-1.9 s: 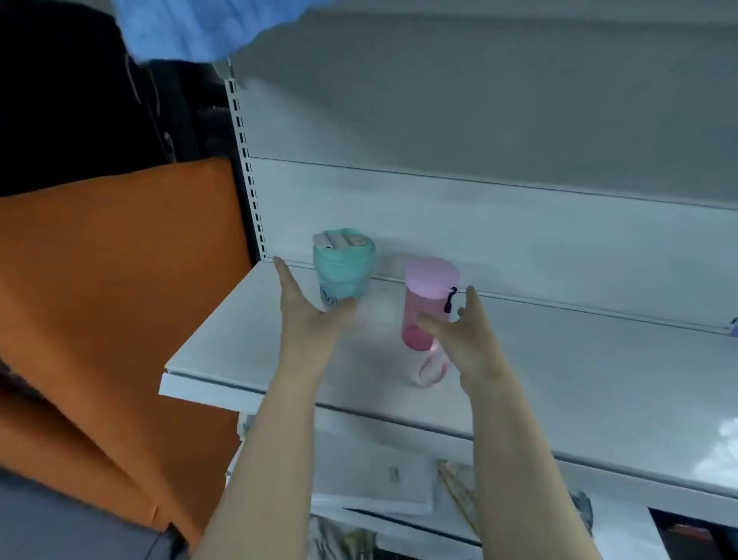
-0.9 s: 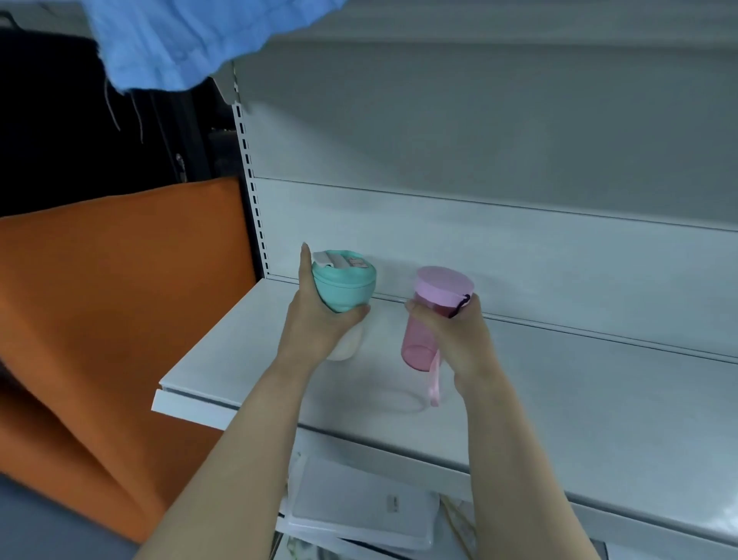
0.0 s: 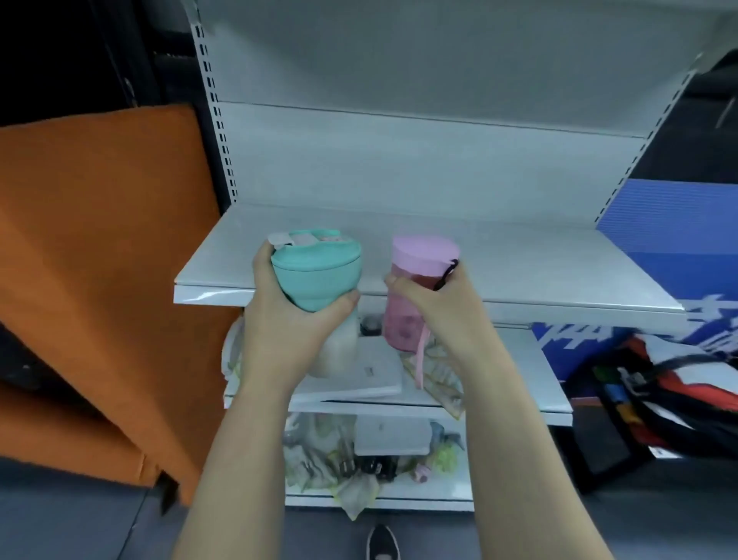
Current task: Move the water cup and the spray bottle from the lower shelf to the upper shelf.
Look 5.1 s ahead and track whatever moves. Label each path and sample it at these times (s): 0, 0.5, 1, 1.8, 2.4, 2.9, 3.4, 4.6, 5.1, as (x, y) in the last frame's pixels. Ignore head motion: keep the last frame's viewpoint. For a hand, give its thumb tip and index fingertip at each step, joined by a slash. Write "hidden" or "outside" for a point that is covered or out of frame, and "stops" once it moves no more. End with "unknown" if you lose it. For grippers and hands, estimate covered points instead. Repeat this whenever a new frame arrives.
teal-lidded cup: (322, 298) (408, 442) outside (600, 396) (567, 339) (554, 338) stops
pink cup with strap: (416, 290) (482, 404) (669, 470) (640, 426) (561, 382) (551, 375) (549, 375) (546, 385) (546, 385)
blue spray bottle: hidden hidden hidden (488, 376) (488, 376) (488, 376) (488, 376) (488, 376) (471, 371)
left hand: (357, 290)/(290, 233) (440, 422)/(371, 346) (708, 508)/(614, 413) (594, 402)/(550, 358) (555, 347)/(547, 319) (544, 348)/(522, 320) (548, 348)/(520, 319) unknown
right hand: (387, 278)/(412, 258) (447, 388)/(469, 364) (667, 470)/(664, 435) (634, 417)/(647, 407) (557, 377)/(580, 373) (549, 376)/(571, 367) (549, 376)/(567, 373) (503, 362)/(507, 363) (488, 357)/(492, 362)

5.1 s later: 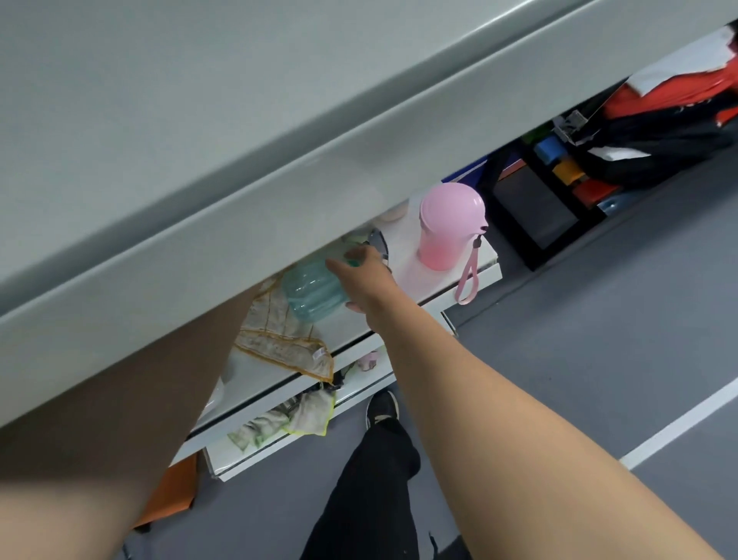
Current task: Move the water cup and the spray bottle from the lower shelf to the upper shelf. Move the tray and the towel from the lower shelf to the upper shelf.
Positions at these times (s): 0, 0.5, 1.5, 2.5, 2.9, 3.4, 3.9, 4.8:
yellow-green spray bottle: hidden (277, 239) hidden hidden outside outside stops
blue spray bottle: (322, 282) (317, 301) hidden outside outside outside stops
right hand: (327, 256)/(346, 251) (321, 282)/(344, 265) unknown

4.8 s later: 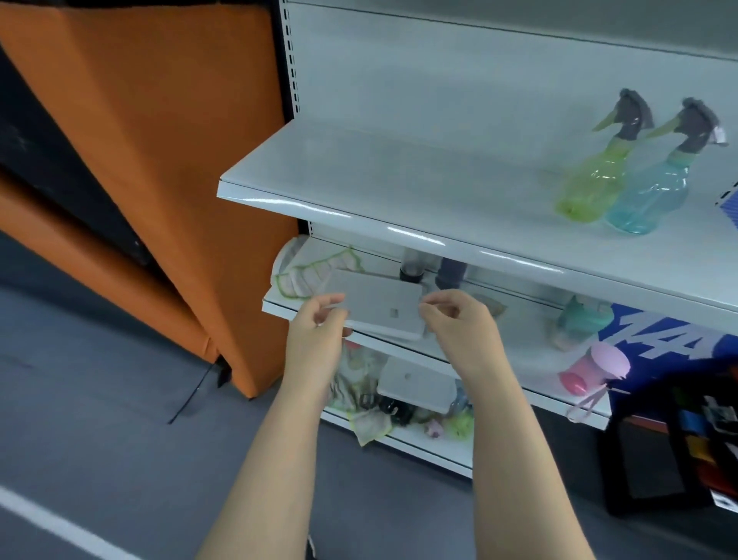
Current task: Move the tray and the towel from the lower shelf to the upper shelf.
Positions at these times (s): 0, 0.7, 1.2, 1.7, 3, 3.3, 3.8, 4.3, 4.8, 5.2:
white tray with blue pattern: (375, 304) (375, 304) (375, 304) (363, 296) (258, 299) (250, 318) (250, 316) (277, 312) (335, 334) (397, 339)
green-edged white towel: (314, 275) (314, 275) (314, 275) (314, 275) (314, 275) (314, 275) (318, 279) (286, 325) (329, 367) (391, 376)
left hand: (340, 310)/(345, 293) (315, 300)/(323, 292) (317, 299)/(310, 293) (315, 299)/(320, 297) (233, 315)/(229, 329) (224, 337)/(227, 347) (225, 337)/(224, 346) (254, 334)/(253, 347) (304, 356)/(312, 357) (362, 360)/(370, 361)
right hand: (425, 302)/(420, 299) (402, 358)/(403, 354) (409, 333)/(425, 331) (407, 318)/(409, 323) (336, 274)/(335, 279) (339, 312)/(343, 284) (340, 299)/(347, 305) (304, 235)/(301, 256) (410, 327)/(409, 332) (478, 361)/(509, 345)

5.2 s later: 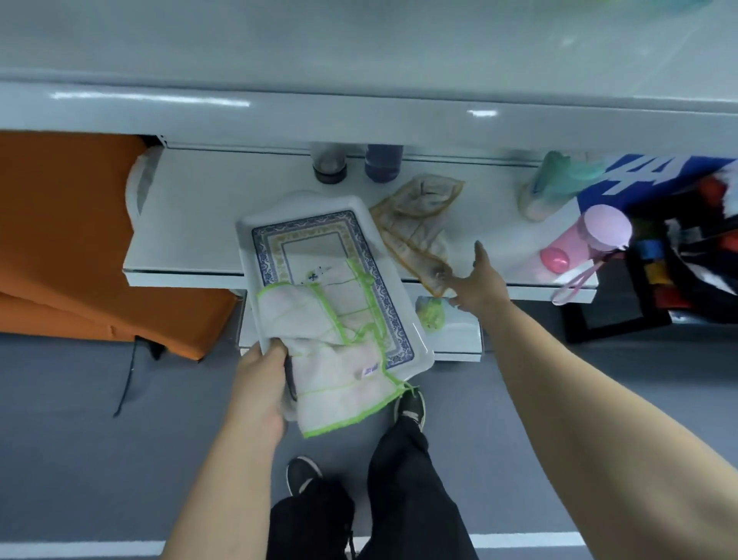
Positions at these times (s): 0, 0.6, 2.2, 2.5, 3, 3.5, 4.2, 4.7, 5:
white tray with blue pattern: (329, 289) (343, 271) hidden hidden (186, 347) (195, 83) outside outside outside
green-edged white towel: (332, 350) (371, 321) hidden hidden hidden (38, 377) outside outside outside
orange-edged white towel: (416, 224) (424, 223) (113, 353) (150, 366) (111, 413) (117, 143) outside outside outside
left hand: (286, 333)/(298, 332) (316, 312)/(327, 306) unknown
right hand: (444, 274)/(479, 240) (437, 262)/(442, 273) (242, 428)/(212, 395) (268, 417)/(248, 399) (221, 499)/(193, 524) (223, 173)/(228, 212) outside outside outside

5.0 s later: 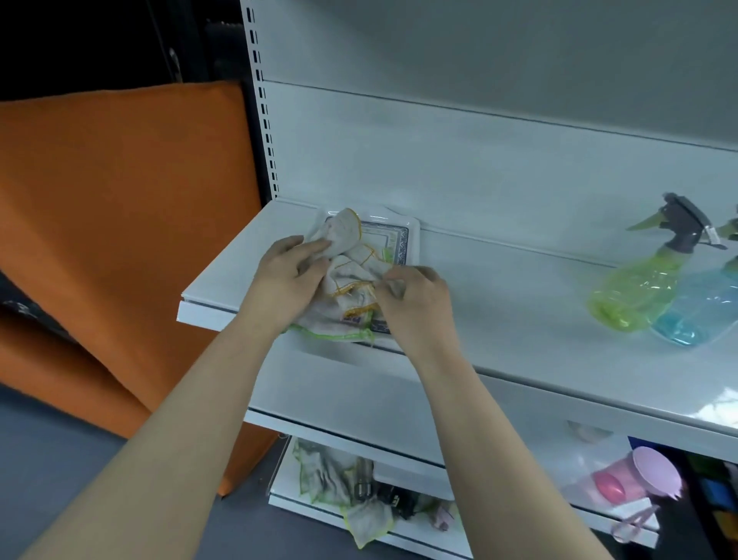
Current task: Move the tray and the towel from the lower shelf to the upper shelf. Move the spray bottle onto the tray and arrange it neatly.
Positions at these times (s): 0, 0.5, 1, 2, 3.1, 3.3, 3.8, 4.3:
orange-edged white towel: (348, 271) (351, 257) (351, 257) hidden hidden hidden hidden hidden
left hand: (321, 259)/(328, 241) (362, 298)/(381, 292) (411, 445)/(436, 448) (399, 558)/(410, 554) (357, 515)/(361, 504) (363, 511)/(370, 498) (372, 513)/(373, 513) (375, 501)/(378, 475)
right hand: (385, 287)/(383, 284) (406, 321)/(400, 310) (465, 462)/(458, 443) outside (424, 515)/(423, 514) (425, 507)/(425, 506) (425, 487)/(423, 491) (427, 474)/(424, 472)

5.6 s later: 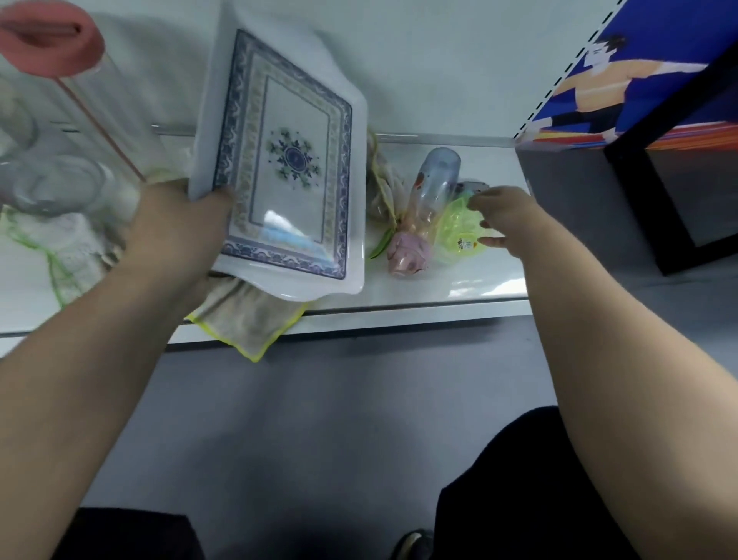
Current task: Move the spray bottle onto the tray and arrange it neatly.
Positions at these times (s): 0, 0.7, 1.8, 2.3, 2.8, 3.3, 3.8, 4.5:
white tray with blue pattern: (291, 158) (326, 203) (387, 222) hidden hidden hidden hidden hidden
yellow spray bottle with blue trigger: (461, 224) (472, 197) (415, 167) hidden hidden hidden hidden hidden
left hand: (231, 184)/(228, 208) (276, 220)/(275, 220) (327, 220)/(331, 238) unknown
right hand: (470, 205)/(467, 201) (470, 174)/(482, 202) (386, 250)/(452, 144) unknown

